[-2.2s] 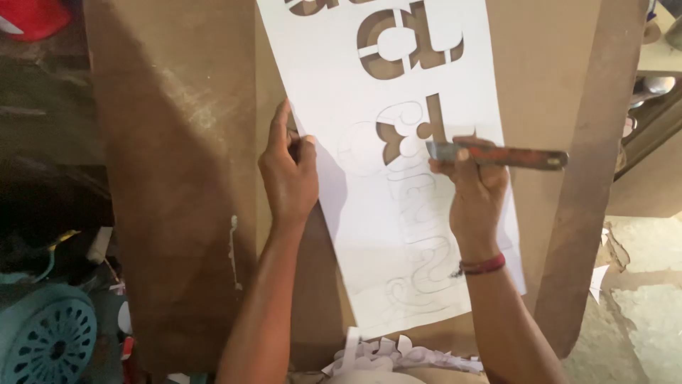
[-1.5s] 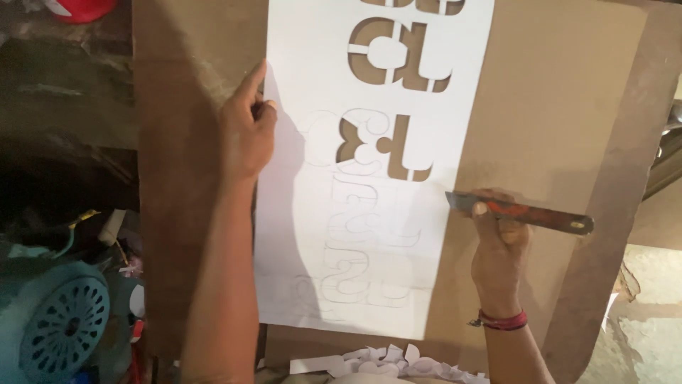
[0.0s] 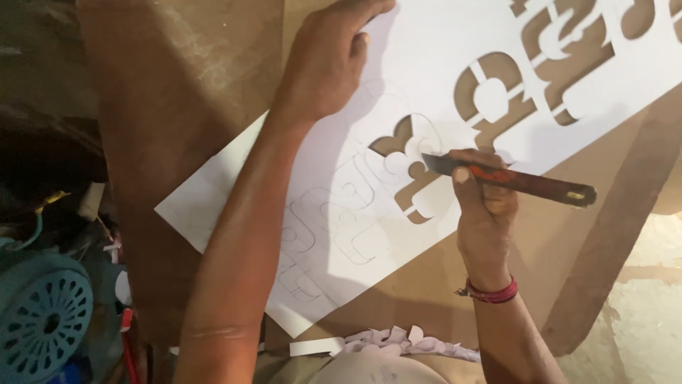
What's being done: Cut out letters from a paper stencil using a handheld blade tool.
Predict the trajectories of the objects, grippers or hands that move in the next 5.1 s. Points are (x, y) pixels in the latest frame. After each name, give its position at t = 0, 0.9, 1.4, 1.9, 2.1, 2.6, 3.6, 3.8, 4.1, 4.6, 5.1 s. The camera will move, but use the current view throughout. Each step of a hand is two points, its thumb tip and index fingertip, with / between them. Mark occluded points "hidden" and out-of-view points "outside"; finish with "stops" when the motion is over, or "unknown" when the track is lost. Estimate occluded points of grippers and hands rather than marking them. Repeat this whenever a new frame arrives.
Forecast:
white paper stencil sheet: (426, 123) (426, 127) (421, 131) (415, 140) (412, 139) stops
red and black metal blade tool: (509, 179) (510, 178) (496, 141) (479, 141) (465, 135) (476, 122) (497, 112) (485, 105) (484, 104) (482, 97) (488, 103)
left hand: (365, 35)/outside (414, 128)/(402, 69) (405, 155)/(401, 77) (403, 153)/(399, 80) (404, 150)/(398, 79) (403, 145)/(395, 88) (405, 152)/(399, 81) (403, 148)/(399, 79) (404, 149)/(399, 79) (404, 147)/(391, 87) (400, 148)/(388, 88)
right hand: (458, 173)/(457, 159) (467, 172)/(464, 159) (446, 136)/(441, 135) (428, 131)/(431, 129) (422, 128)/(426, 131) (442, 130)/(438, 126) (441, 112)/(440, 103) (443, 108)/(431, 106) (440, 111)/(432, 107) (445, 108)/(440, 98) (447, 114)/(441, 112)

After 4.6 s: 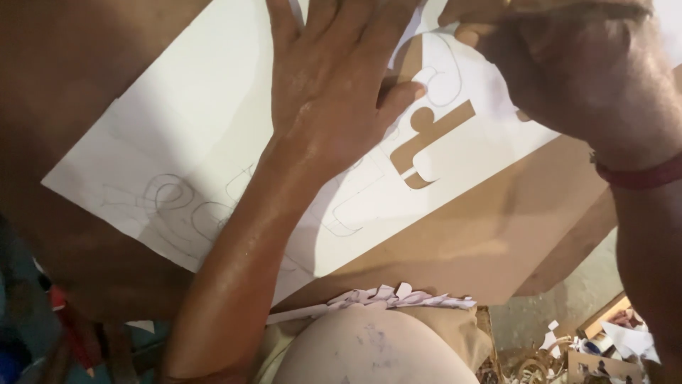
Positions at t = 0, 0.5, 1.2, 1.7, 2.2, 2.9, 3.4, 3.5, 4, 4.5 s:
white paper stencil sheet: (432, 75) (432, 74) (435, 73) (435, 75) (435, 73) (440, 74) (444, 77) (446, 79) stops
red and black metal blade tool: (549, 13) (555, 23) (559, 37) (563, 52) (564, 67) (575, 81) (583, 99) (583, 105) (585, 124) (580, 133)
left hand: (417, 90)/outside (411, 93)/outside (411, 91)/outside (410, 92)/outside (411, 90)/outside (412, 88)/(410, 4) (414, 91)/(416, 4) (415, 92)/(417, 3) (417, 88)/outside (422, 88)/outside
right hand: (485, 31)/(479, 12) (487, 40)/(475, 37) (510, 55)/(496, 54) (513, 70)/(506, 71) (517, 84)/(512, 83) (514, 85)/(502, 87) (516, 92)/(510, 85) (516, 100)/(506, 97) (515, 110)/(512, 109) (514, 117)/(511, 112)

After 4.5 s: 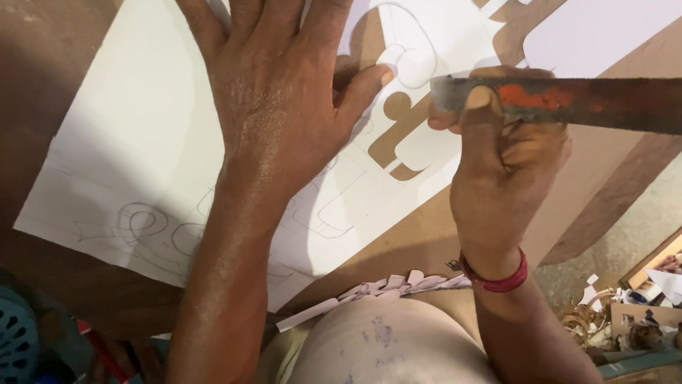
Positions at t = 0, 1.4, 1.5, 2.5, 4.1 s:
white paper stencil sheet: (403, 59) (395, 61) (396, 60) (401, 55) (347, 153)
red and black metal blade tool: (559, 101) (551, 69) (549, 70) (529, 78) (491, 48)
left hand: (376, 72)/outside (381, 70)/outside (380, 70)/outside (381, 62)/outside (370, 61)/(332, 54)
right hand: (480, 91)/(476, 86) (463, 71)/(484, 55) (466, 68)/(485, 53) (462, 66)/(472, 62) (445, 85)/(422, 80)

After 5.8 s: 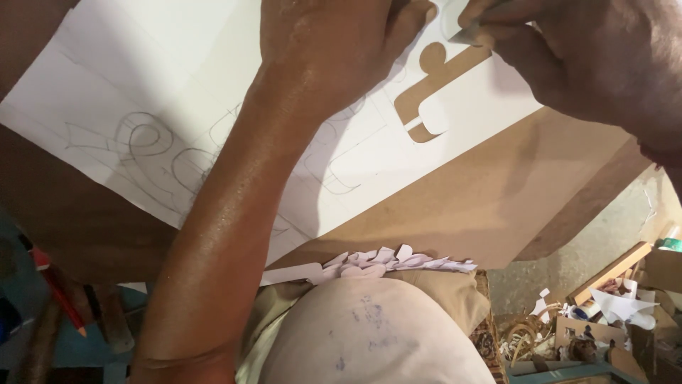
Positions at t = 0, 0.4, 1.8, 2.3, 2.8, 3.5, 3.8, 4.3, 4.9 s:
white paper stencil sheet: (378, 123) (373, 117) hidden hidden (368, 102) (445, 19) (446, 17) (452, 18) (459, 10)
red and black metal blade tool: (511, 13) (503, 8) hidden hidden (510, 104) (596, 76) (587, 83) stops
right hand: (495, 34)/(498, 24) (481, 42)/(463, 21) unknown

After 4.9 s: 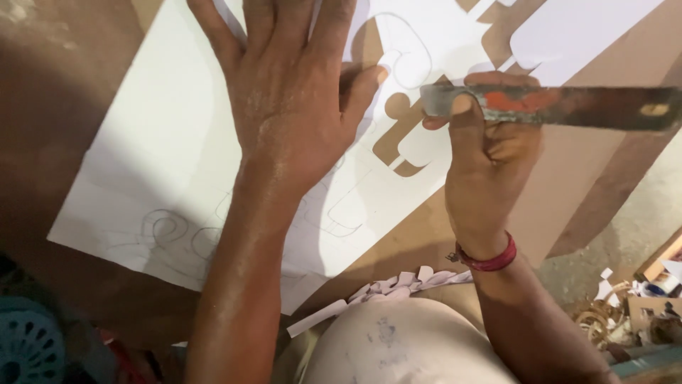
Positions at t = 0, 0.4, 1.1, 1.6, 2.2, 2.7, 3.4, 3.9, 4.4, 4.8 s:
white paper stencil sheet: (403, 64) (405, 67) (397, 70) (391, 75) (389, 76) (382, 80) (378, 65) (367, 70) (375, 77) (379, 79)
red and black metal blade tool: (552, 105) (552, 112) (546, 118) (544, 82) (534, 40) (550, 164) (533, 161) (520, 163) stops
small curved white paper cutout: hidden (408, 72) (408, 72) (408, 72) (402, 79) (421, 223) hidden hidden hidden hidden
left hand: (373, 69)/outside (380, 77)/outside (376, 78)/outside (374, 79)/outside (377, 77)/outside (372, 78)/outside (249, 106)/(167, 39) (413, 162)/(412, 84) (346, 89)/(306, 11) (399, 95)/(402, 89)
right hand: (460, 100)/(471, 86) (467, 104)/(472, 95) (468, 110)/(476, 100) (447, 86)/(461, 73) (422, 78)/(447, 58) (465, 200)/(467, 187) (467, 160)/(466, 143) (457, 162)/(452, 148) (463, 161)/(458, 146) (464, 161)/(458, 147)

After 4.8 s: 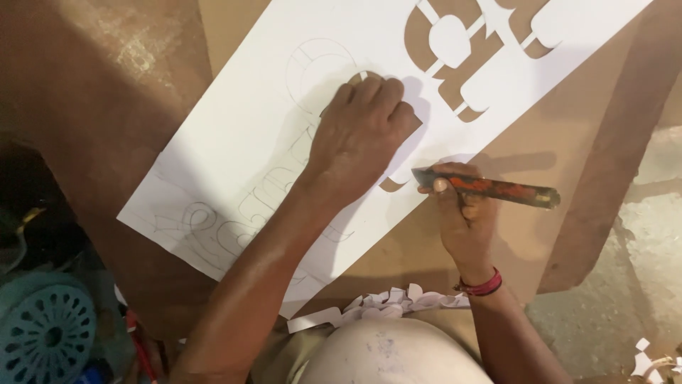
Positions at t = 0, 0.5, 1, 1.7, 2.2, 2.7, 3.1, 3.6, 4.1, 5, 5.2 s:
white paper stencil sheet: (373, 112) (374, 108) (372, 116) (359, 122) (322, 123) (345, 120) (356, 127) (355, 144) (346, 145) (351, 123) (362, 117)
red and black metal blade tool: (486, 187) (483, 190) (483, 189) (481, 206) (456, 211) (432, 154) (419, 160) (389, 131) (364, 108) (447, 134) (444, 149)
left hand: (388, 125)/(390, 120) (361, 87)/(362, 78) (282, 83)/(236, 34) (214, 92)/(204, 90) (170, 89)/(152, 69) (260, 98)/(229, 48) (298, 116)/(262, 61) (283, 112)/(257, 64) (284, 111)/(262, 71) (291, 114)/(272, 67) (279, 124)/(252, 75)
right hand: (441, 182)/(437, 171) (438, 185)/(433, 172) (436, 186)/(435, 174) (430, 203)/(425, 191) (401, 201)/(397, 185) (382, 147)/(388, 133) (361, 151)/(373, 138) (336, 133)/(344, 128) (319, 129)/(323, 128) (388, 143)/(397, 134) (391, 155)/(398, 136)

